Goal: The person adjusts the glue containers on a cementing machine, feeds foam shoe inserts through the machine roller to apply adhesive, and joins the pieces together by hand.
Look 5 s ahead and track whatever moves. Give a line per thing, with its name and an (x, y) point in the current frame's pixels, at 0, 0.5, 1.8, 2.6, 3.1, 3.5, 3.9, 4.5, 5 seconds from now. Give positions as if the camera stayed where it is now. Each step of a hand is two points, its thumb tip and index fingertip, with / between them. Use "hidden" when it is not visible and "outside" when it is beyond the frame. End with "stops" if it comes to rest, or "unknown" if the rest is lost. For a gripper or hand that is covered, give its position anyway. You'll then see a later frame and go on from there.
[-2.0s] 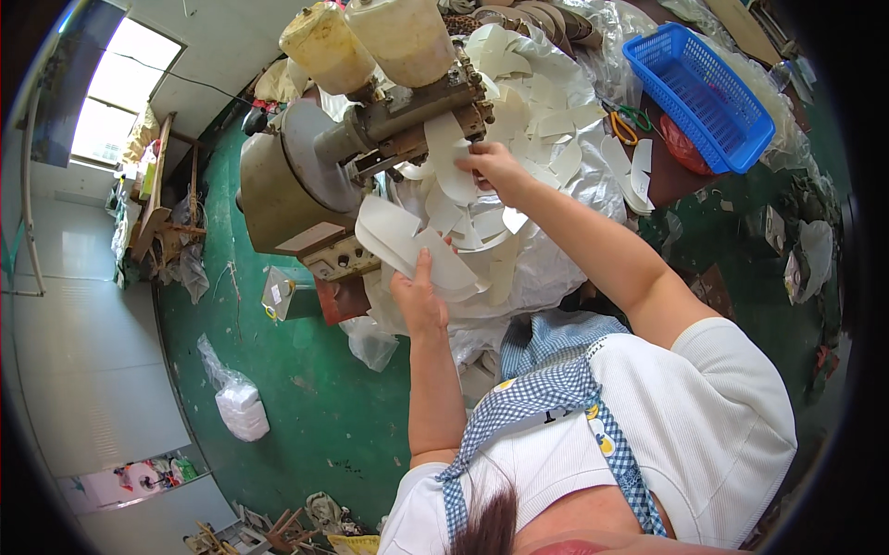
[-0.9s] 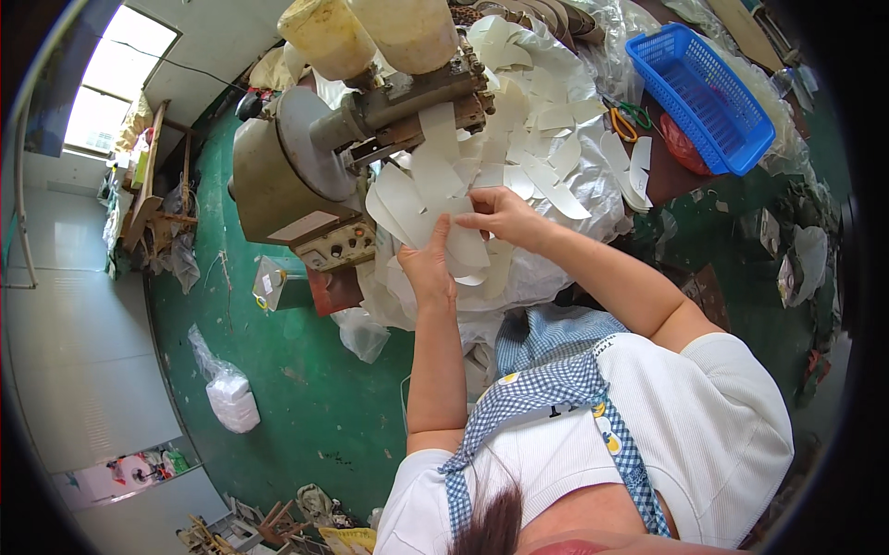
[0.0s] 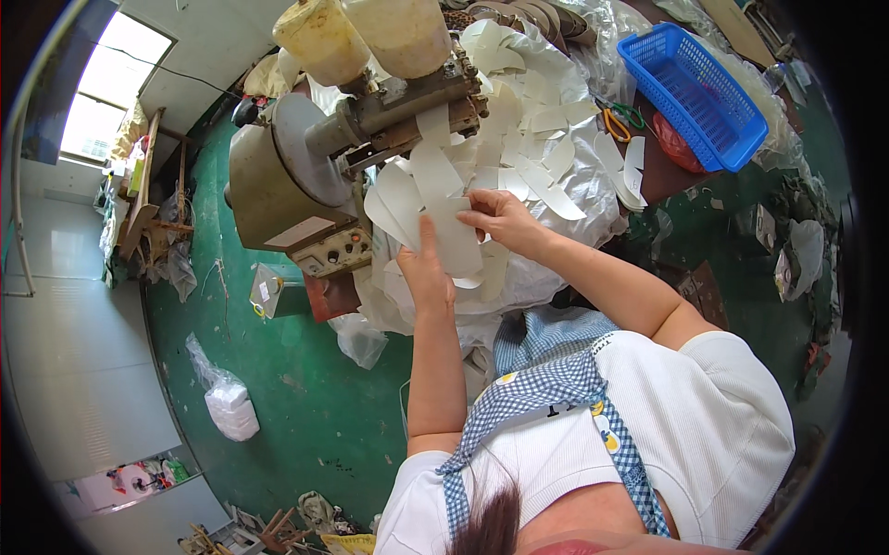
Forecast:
stack of white foam inserts: (403, 212) (404, 227) (408, 206) (413, 207) (407, 230) (414, 224) (432, 221) (411, 226) (439, 205)
white foam insert: (447, 205) (455, 144) hidden hidden hidden hidden hidden hidden hidden
white foam insert: hidden hidden (452, 195) (448, 123) hidden hidden hidden hidden hidden
white foam insert: hidden hidden hidden (456, 194) (446, 150) (425, 123) hidden hidden hidden
white foam insert: hidden hidden hidden hidden hidden (463, 192) (465, 139) hidden hidden
white foam insert: hidden hidden hidden hidden hidden hidden hidden (461, 176) (436, 135)
left hand: (432, 220)/(426, 209) (424, 239)/(417, 228) (438, 217)/(427, 205) (442, 211)/(430, 202) (418, 229)/(404, 221) (424, 215)/(422, 205) (438, 220)/(438, 211) (400, 225)/(409, 215) (427, 203)/(431, 212)
right hand: (458, 217)/(467, 222) (464, 147)/(463, 156) (464, 195)/(463, 200) (466, 203)/(467, 205) (453, 147)/(455, 156) (471, 206)/(466, 203) (464, 132)/(462, 142) (469, 177)/(468, 178) (455, 186)/(463, 190)

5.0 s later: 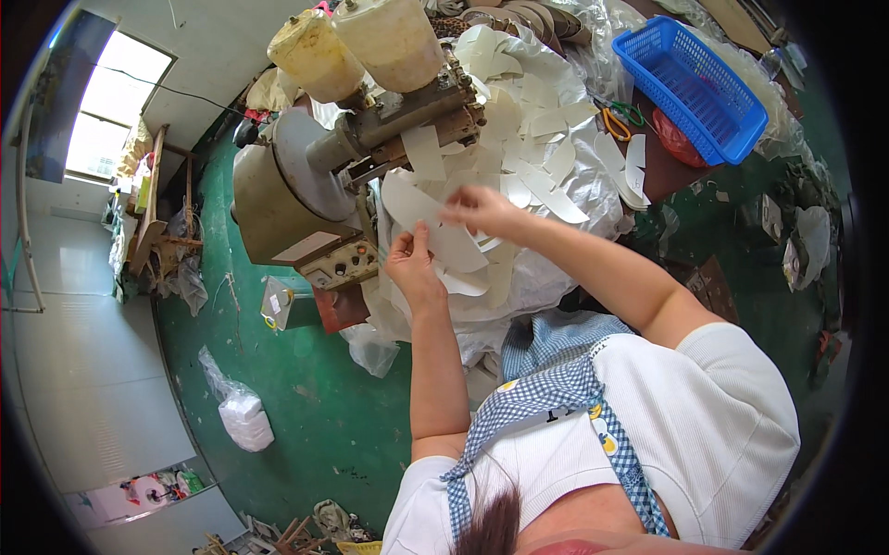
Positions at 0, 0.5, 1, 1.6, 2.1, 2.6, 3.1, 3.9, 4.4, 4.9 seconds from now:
stack of white foam inserts: (431, 222) (465, 188) (471, 157) hidden hidden hidden hidden hidden hidden hidden
stack of white foam inserts: (622, 168) (622, 168) (622, 168) (622, 168) (616, 151) (615, 128) (544, 160) (523, 209) (494, 198) (399, 312)
left hand: (418, 222)/(423, 229) (437, 195)/(437, 191) (457, 234)/(463, 230) (565, 175)/(564, 177) (642, 129)/(638, 140) (640, 94)/(641, 103) (603, 97)/(597, 100) (571, 123)/(559, 129) (565, 130)/(548, 125) (464, 328)/(447, 299)
right hand: (444, 203)/(454, 205) (473, 191)/(475, 190) (480, 159)/(486, 165) (638, 133)/(655, 134) (654, 123)/(656, 113) (663, 86)/(656, 82) (584, 40)/(579, 33) (461, 13)/(465, 7) (574, 124)/(562, 127) (486, 171)/(477, 173)

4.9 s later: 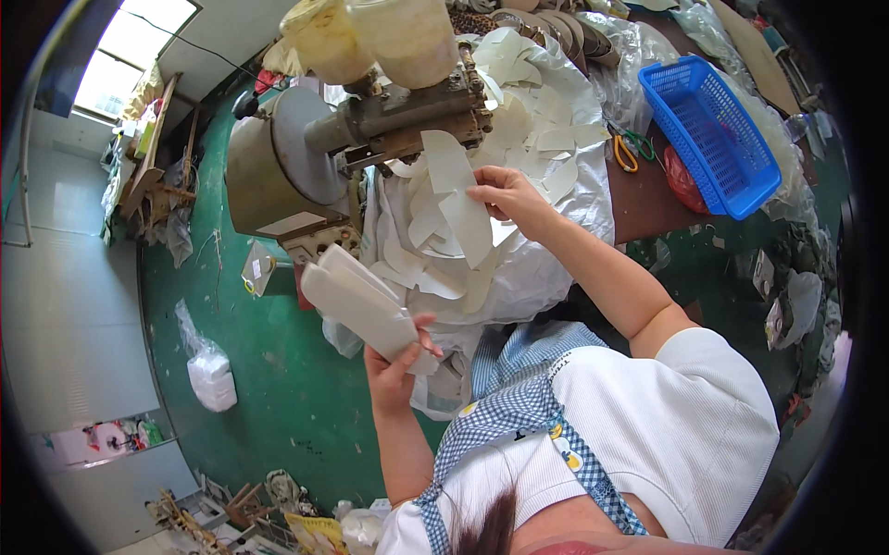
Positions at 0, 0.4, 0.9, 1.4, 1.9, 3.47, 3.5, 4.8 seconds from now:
stack of white foam inserts: (367, 308) (404, 271) (397, 236) (383, 245) (440, 275) (377, 242) (377, 242) (381, 227)
white foam insert: (457, 196) (416, 180) hidden hidden hidden hidden hidden hidden
white foam insert: hidden hidden (397, 259) (420, 219) (399, 172) hidden hidden hidden
left hand: (417, 345)/(406, 314) (372, 328)/(396, 312) (404, 279)/(392, 263) (371, 283)/(382, 268) (382, 290)/(382, 268) (386, 278)/(371, 260) (389, 277)/(372, 259) (389, 253)/(376, 238)
right hand: (472, 191)/(463, 191) (424, 164)/(423, 170) (404, 275)/(414, 259) (422, 215)/(421, 219) (404, 255)/(399, 269) (437, 232)/(435, 231) (435, 223)/(434, 223) (408, 237)/(415, 238)

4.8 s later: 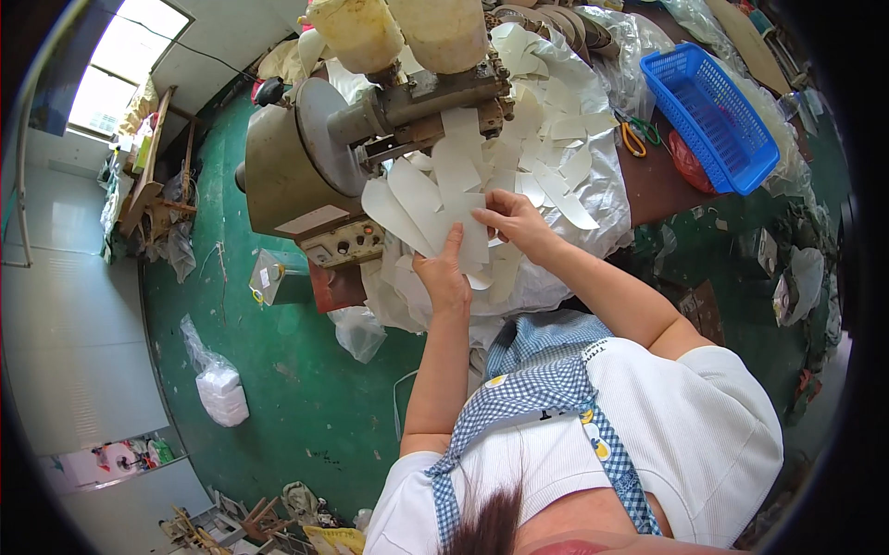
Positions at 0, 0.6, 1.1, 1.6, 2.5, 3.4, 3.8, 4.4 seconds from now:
stack of white foam inserts: (417, 215) (426, 220) (432, 244) (414, 235) (426, 242) (475, 247) (493, 192) (485, 151)
white foam insert: (461, 201) (478, 147) hidden hidden hidden hidden hidden hidden
large white woven sack: (542, 277) (542, 277) (542, 277) (542, 277) (542, 277) (542, 277) (542, 277) (590, 86)
left hand: (455, 226)/(437, 214) (455, 237)/(438, 225) (442, 241)/(446, 224) (451, 243)/(435, 231) (434, 246)/(447, 233) (490, 258)/(481, 259) (512, 193)/(506, 201) (495, 147)/(486, 157)
right hand: (474, 208)/(476, 212) (486, 150)/(484, 156) (497, 211)/(491, 211) (492, 207)/(485, 205) (503, 196)/(495, 191) (568, 46)/(560, 41) outside outside

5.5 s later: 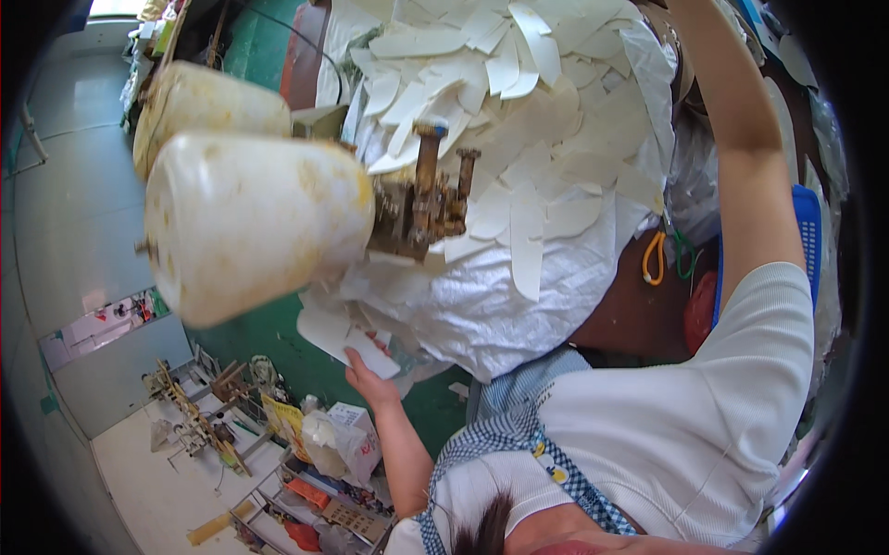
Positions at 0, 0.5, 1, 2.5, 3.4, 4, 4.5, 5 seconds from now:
stack of white foam inserts: (347, 340) (365, 394) (275, 433) (285, 424) (262, 425) stops
white foam insert: hidden hidden hidden hidden (287, 444) (271, 422) hidden hidden
white foam insert: hidden hidden hidden hidden hidden hidden (289, 430) (275, 412)
large white woven sack: (549, 298) (539, 267) stops
left hand: (347, 348)/(356, 332) (390, 411)/(381, 395) (282, 443)/(289, 433) (297, 438)/(298, 430) (273, 437)/(273, 426) (290, 443)/(287, 435) (274, 429)/(274, 421) (274, 431)/(276, 425)
right hand: outside (391, 430)/(392, 399) (308, 435)/(309, 428) (291, 432)/(310, 424) (305, 437)/(307, 425) (287, 440)/(295, 435) (304, 422)/(307, 414) (297, 434)/(301, 429)

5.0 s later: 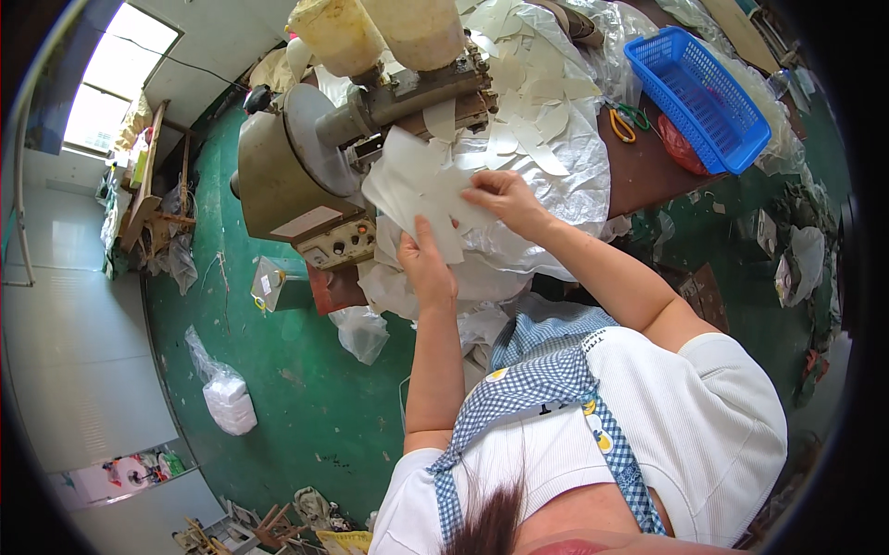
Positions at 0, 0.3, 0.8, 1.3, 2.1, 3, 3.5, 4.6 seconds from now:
stack of white foam inserts: (413, 205) (390, 203) (413, 208) (394, 203) (390, 215) (398, 209) (392, 204) (410, 198)
white foam insert: (436, 176) (466, 156) (443, 124) hidden hidden hidden hidden hidden
white foam insert: hidden hidden (445, 202) (462, 145) hidden hidden hidden hidden
left hand: (428, 217)/(428, 209) (416, 226)/(415, 214) (435, 226)/(434, 216) (420, 230)/(412, 221) (405, 241)/(401, 233) (428, 236)/(416, 227) (421, 232)/(422, 219) (441, 215)/(436, 206)
right hand: (462, 202)/(463, 205) (479, 174)/(478, 180) (453, 206)/(455, 208) (468, 140)/(470, 154) (471, 151)/(471, 154) (446, 160)/(454, 173) (482, 167)/(480, 173) (456, 199)/(453, 202)

